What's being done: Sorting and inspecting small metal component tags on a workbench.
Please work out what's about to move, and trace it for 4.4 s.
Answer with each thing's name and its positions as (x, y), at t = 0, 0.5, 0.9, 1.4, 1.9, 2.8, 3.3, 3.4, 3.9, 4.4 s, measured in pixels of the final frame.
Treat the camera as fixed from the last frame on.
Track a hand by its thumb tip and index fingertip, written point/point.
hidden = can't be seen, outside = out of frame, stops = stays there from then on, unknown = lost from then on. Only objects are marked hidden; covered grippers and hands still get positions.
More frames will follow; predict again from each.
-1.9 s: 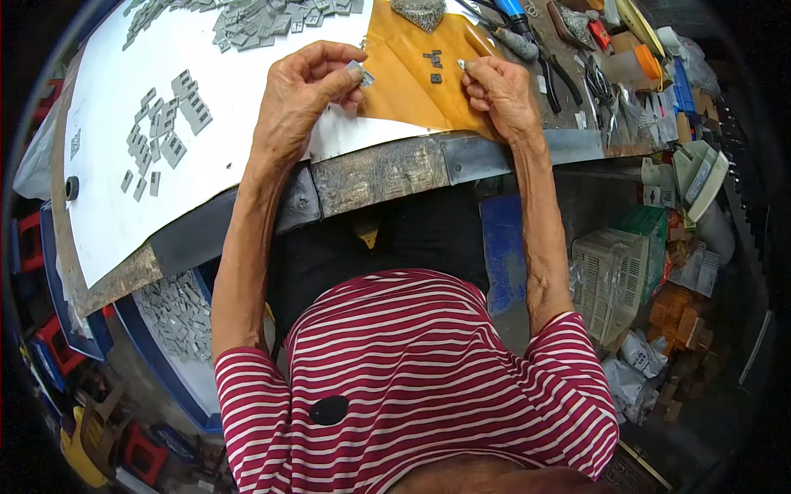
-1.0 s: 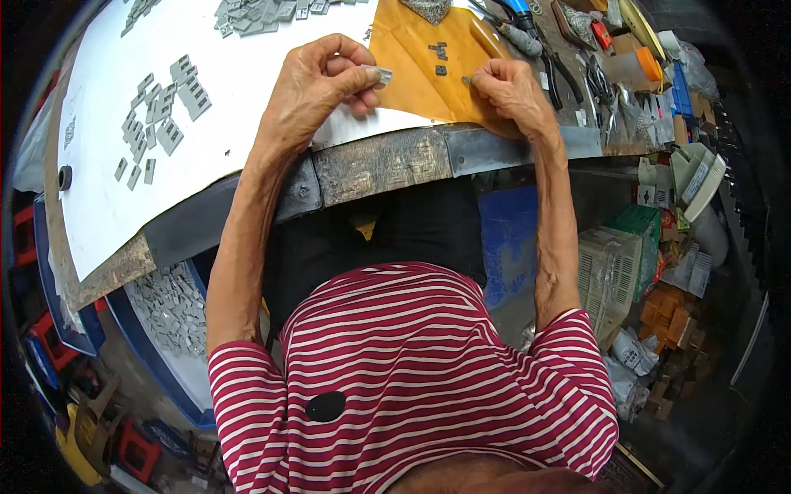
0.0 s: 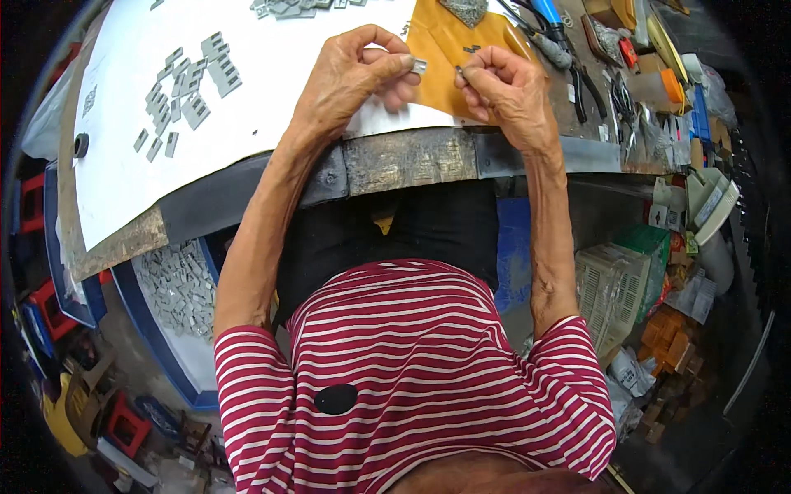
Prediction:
tiny metal clip: (460, 70) (433, 73) (438, 71) (434, 76) hidden hidden hidden hidden hidden hidden
left hand: (409, 60)/(408, 58) (410, 60)/(414, 57) (410, 63)/(415, 58) (416, 68)/(422, 58) stops
right hand: (467, 69)/(465, 76) (441, 71)/(439, 74) (448, 70)/(446, 74) (442, 74)/(441, 76) (438, 73)/(440, 75) (437, 78)/(432, 78) (438, 78)/(438, 78) (440, 78)/(440, 77) (437, 83)/(440, 80) (441, 88)/(442, 80)

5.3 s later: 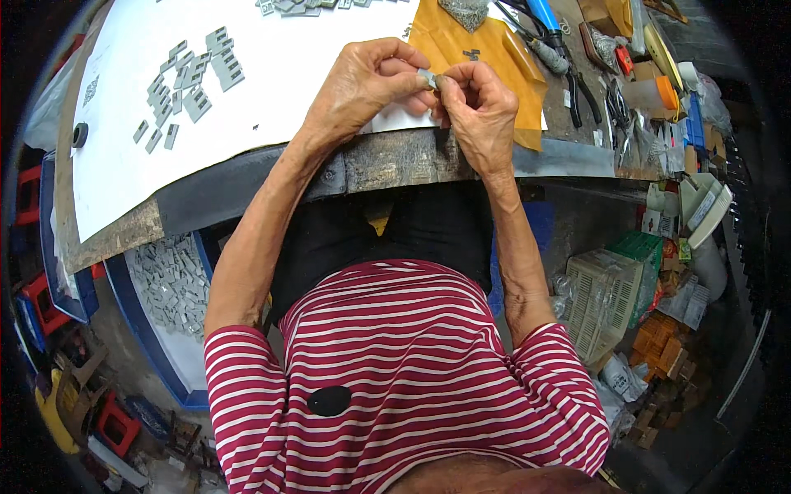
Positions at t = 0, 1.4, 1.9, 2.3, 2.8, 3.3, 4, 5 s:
small grey rectangular tag: (426, 79) (440, 78) (437, 75) (435, 77) (427, 73) (407, 65) (246, 98) (229, 100)
left hand: (423, 78)/(426, 67) (429, 84)/(429, 70) (426, 81)/(426, 66) (424, 81)/(425, 68) (417, 77)/(414, 65) (398, 69)/(393, 57) (239, 104)/(234, 99) (222, 110)/(218, 106)
right hand: (442, 80)/(446, 84) (457, 74)/(455, 73) (455, 69)/(448, 71) (450, 71)/(448, 73) (442, 76)/(441, 68) (442, 80)/(442, 67) (459, 91)/(457, 78) (501, 91)/(505, 92)

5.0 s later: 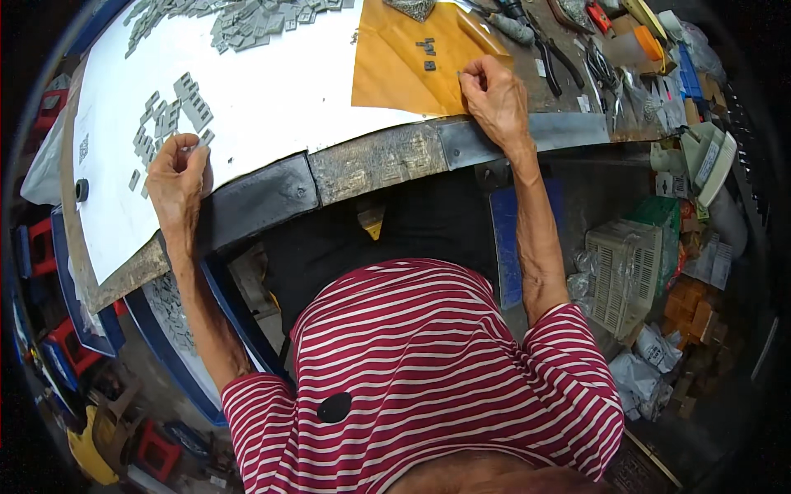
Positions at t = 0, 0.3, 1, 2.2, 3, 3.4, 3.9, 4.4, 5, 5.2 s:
small grey rectangular tag: hidden hidden hidden hidden hidden (363, 48) (381, 55) (391, 67) (375, 58) (373, 53)
tiny metal clip: hidden hidden hidden (474, 72) (476, 71) (448, 58) (397, 54) stops
left hand: (200, 148)/(197, 145) (201, 152)/(198, 142) (296, 22)/(286, 12) (281, 32)/(279, 27) (303, 30)/(304, 29) (348, 43)/(354, 39) (366, 50)/(372, 45) (383, 63)/(395, 55) (367, 48)/(372, 48) (367, 53)/(371, 48)
right hand: (466, 72)/(471, 73) (469, 75)/(473, 77) (472, 72)/(477, 74) (478, 73)/(478, 66) (480, 73)/(479, 68) (455, 58)/(454, 54) (407, 51)/(403, 47) stops

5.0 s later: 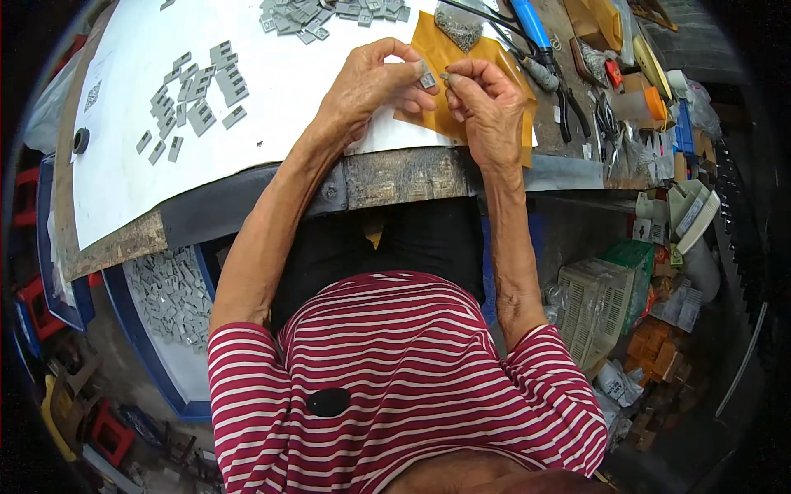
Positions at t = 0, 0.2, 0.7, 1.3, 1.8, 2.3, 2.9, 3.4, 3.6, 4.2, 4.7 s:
small grey rectangular tag: (425, 77) (425, 72) (433, 70) (437, 86) (437, 91) (436, 95) (441, 90) (443, 92) (442, 93) (439, 87) (375, 69)
left hand: (422, 66)/(423, 67) (421, 71)/(423, 66) (429, 81)/(430, 72) (428, 88)/(433, 84) (428, 92)/(435, 89) (429, 92)/(436, 91) (430, 88)/(437, 87) (434, 89)/(439, 86) (432, 89)/(437, 88) (432, 90)/(431, 77) (367, 74)/(365, 63)
right hand: (456, 75)/(452, 70) (459, 75)/(456, 71) (456, 84)/(454, 79) (453, 86)/(453, 84) (452, 88)/(447, 85) (446, 95)/(444, 93) (455, 89)/(449, 88) (458, 90)/(452, 86) (456, 92)/(451, 87) (454, 84)/(448, 81) (469, 83)/(455, 76)

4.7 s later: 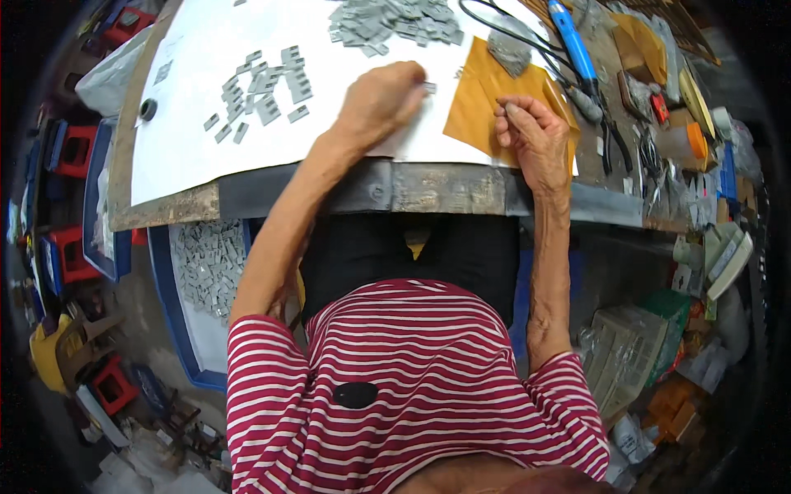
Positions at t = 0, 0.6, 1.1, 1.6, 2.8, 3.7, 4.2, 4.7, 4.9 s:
small grey rectangular tag: (428, 88) (364, 95) (359, 94) (363, 94) hidden hidden (360, 94) stops
small grey rectangular tag: hidden hidden hidden hidden hidden (444, 39) (464, 80) (473, 97) (474, 101)
tiny metal clip: hidden hidden (513, 96) (512, 93) (532, 116) (540, 112) (523, 108) (484, 103) (480, 105)
left hand: (420, 91)/(419, 81) (358, 101)/(354, 90) (352, 99)/(350, 90) (356, 94)/(355, 80) (422, 29)/(421, 23) (445, 45)/(443, 37) (459, 79)/(463, 70) (467, 91)/(468, 83) (470, 97)/(472, 88)
right hand: (512, 107)/(501, 100) (534, 122)/(533, 119) (523, 97)/(524, 91) (518, 92)/(523, 89) (537, 116)/(535, 123) (544, 111)/(540, 124) (533, 106)/(527, 112) (490, 102)/(490, 102) (487, 105)/(488, 105)

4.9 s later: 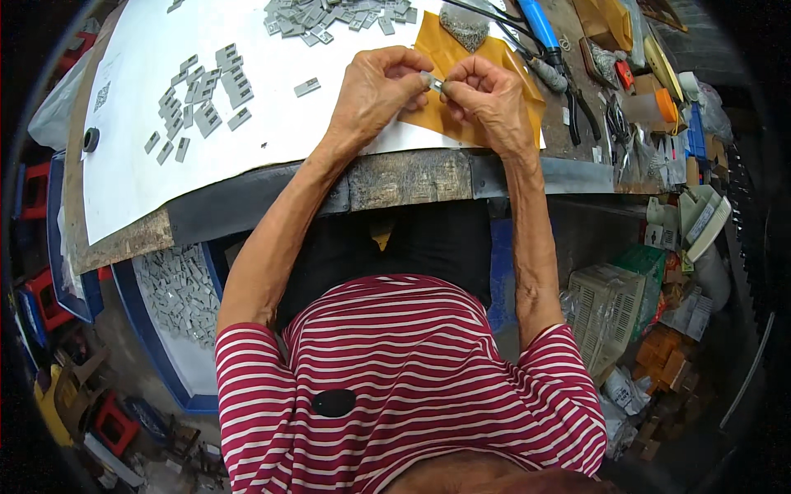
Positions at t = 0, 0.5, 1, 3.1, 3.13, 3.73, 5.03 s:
small grey rectangular tag: (431, 82) (435, 88) (437, 85) hidden hidden hidden (264, 124)
left hand: (428, 77)/(429, 67) (426, 81)/(430, 74) (431, 84)/(436, 77) (282, 103)/(298, 83) (281, 100)/(297, 81) (312, 37)/(325, 28) (410, 65)/(411, 63)
right hand: (447, 85)/(447, 84) (443, 87)/(441, 83) (450, 82)/(446, 82) (458, 80)/(446, 80) (458, 80)/(447, 79) (509, 83)/(496, 79) (500, 102)/(505, 101)

